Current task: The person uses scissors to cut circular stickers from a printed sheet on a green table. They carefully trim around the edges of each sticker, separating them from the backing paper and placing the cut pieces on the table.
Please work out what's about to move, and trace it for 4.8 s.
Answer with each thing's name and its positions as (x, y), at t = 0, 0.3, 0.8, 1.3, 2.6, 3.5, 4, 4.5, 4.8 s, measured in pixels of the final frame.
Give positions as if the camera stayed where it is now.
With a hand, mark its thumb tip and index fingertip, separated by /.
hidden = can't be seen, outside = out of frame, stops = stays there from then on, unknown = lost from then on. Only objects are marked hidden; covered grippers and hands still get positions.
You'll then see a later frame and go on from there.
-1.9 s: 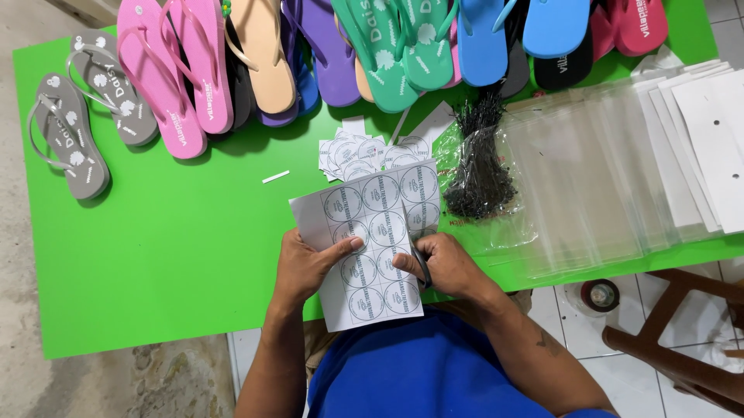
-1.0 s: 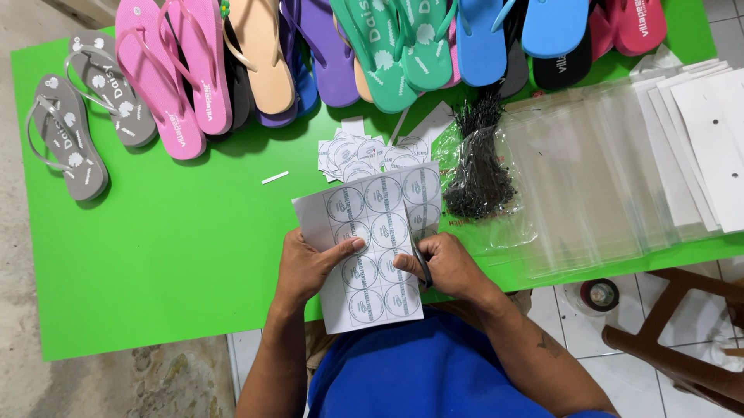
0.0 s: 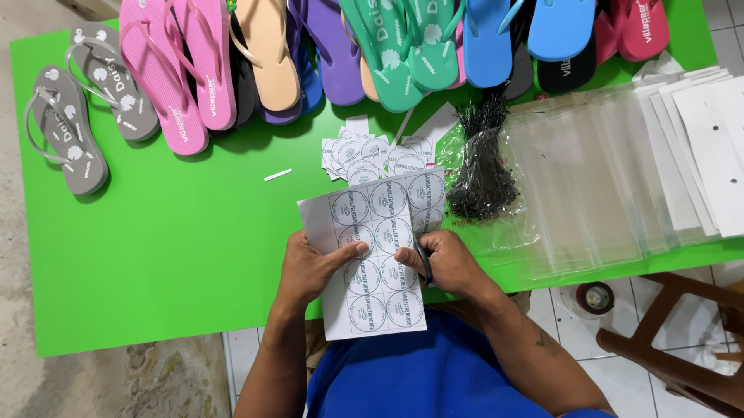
black-handled scissors: (420, 253) (420, 254) (425, 250) (423, 248) (422, 241) (431, 234) (502, 242) (493, 246) (490, 247)
printed sheet of round stickers: (364, 258) (364, 258) (367, 266) (367, 266) (367, 267) (289, 236) (297, 236) stops
strip of four round stickers: (429, 225) (430, 226) (432, 225) (429, 224) (428, 223) (416, 229) (420, 236) (415, 251) (385, 237)
left hand: (372, 247)/(360, 238) (371, 248)/(360, 239) (374, 257)/(363, 247) (374, 254)/(363, 246) (373, 257)/(361, 251) (304, 223)/(280, 222) (435, 323)/(430, 256) (411, 286)/(422, 284) (361, 270)/(364, 259)
right hand: (392, 251)/(420, 274) (391, 254)/(420, 277) (394, 246)/(421, 270) (394, 244)/(422, 269) (391, 237)/(420, 265) (405, 237)/(409, 258) (481, 250)/(463, 254) (466, 254)/(458, 255) (463, 256)/(457, 252)

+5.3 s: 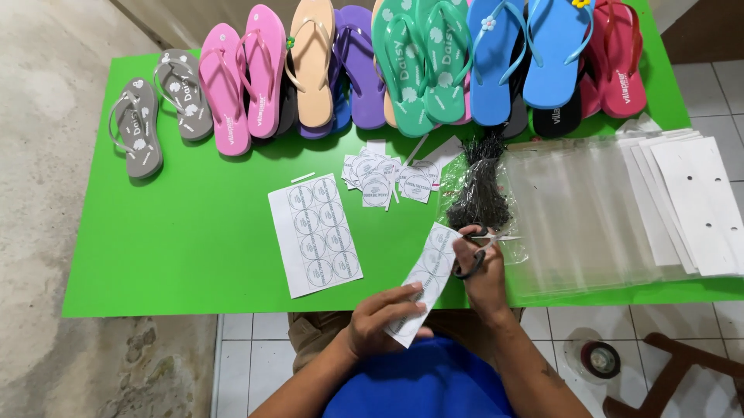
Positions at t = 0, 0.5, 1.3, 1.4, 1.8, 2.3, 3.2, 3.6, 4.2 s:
black-handled scissors: (481, 245) (504, 218) (437, 202) (442, 200) (422, 247) (404, 245) (409, 245) stops
strip of four round stickers: (425, 282) (406, 214) (349, 230) (339, 228) (341, 218) stops
left hand: (431, 333)/(421, 307) (370, 225)/(328, 193) (390, 226)/(389, 227) (380, 220)/(382, 222) (390, 217)/(386, 213) (389, 217)/(383, 214) (388, 217)/(386, 214) (388, 220)/(387, 218) (392, 222)/(390, 219)
right hand: (457, 240)/(461, 238) (466, 208)/(499, 203) (402, 205)/(423, 187) (409, 203)/(417, 194) (400, 256)/(415, 275) (381, 254)/(402, 269) (389, 251)/(409, 269) (385, 250)/(403, 273) (388, 251)/(407, 279)

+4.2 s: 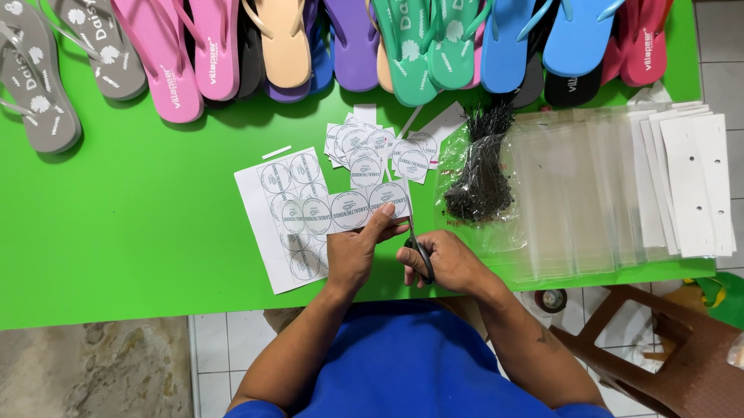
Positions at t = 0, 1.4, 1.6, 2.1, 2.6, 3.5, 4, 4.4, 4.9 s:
black-handled scissors: (415, 243) (414, 242) (415, 242) (416, 242) (417, 240) (418, 241) (448, 221) (462, 217) (427, 231)
strip of four round stickers: (335, 211) (335, 215) (335, 215) (338, 215) (340, 216) (343, 217) (346, 217) (353, 218) (340, 198)
left hand: (392, 215)/(388, 207) (393, 217)/(390, 212) (393, 217)/(391, 211) (395, 221)/(392, 214) (397, 220)/(393, 213) (400, 222)/(394, 214) (401, 222)/(390, 208) (389, 220)/(377, 207) (367, 206)/(365, 206)
right hand: (390, 251)/(409, 277) (389, 250)/(410, 276) (390, 248)/(409, 277) (392, 249)/(411, 277) (393, 247)/(410, 274) (395, 244)/(411, 272) (402, 226)/(409, 238) (419, 219)/(424, 220) (407, 239)/(400, 250)

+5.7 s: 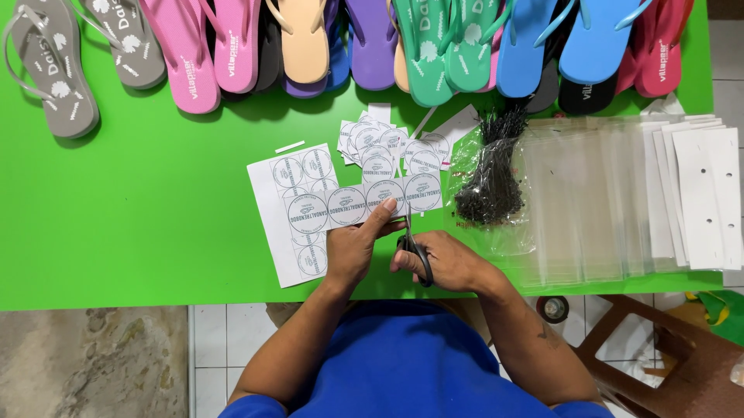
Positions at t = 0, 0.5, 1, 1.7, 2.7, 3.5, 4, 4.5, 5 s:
left hand: (396, 203)/(391, 204) (395, 208)/(388, 207) (395, 203)/(390, 203) (395, 208)/(389, 207) (392, 208)/(386, 205) (399, 210)/(391, 208) (396, 212)/(388, 209) (398, 214)/(384, 207) (409, 218)/(390, 207)
right hand: (387, 252)/(399, 273) (387, 252)/(399, 277) (389, 249)/(397, 277) (387, 247)/(400, 279) (387, 247)/(405, 282) stops

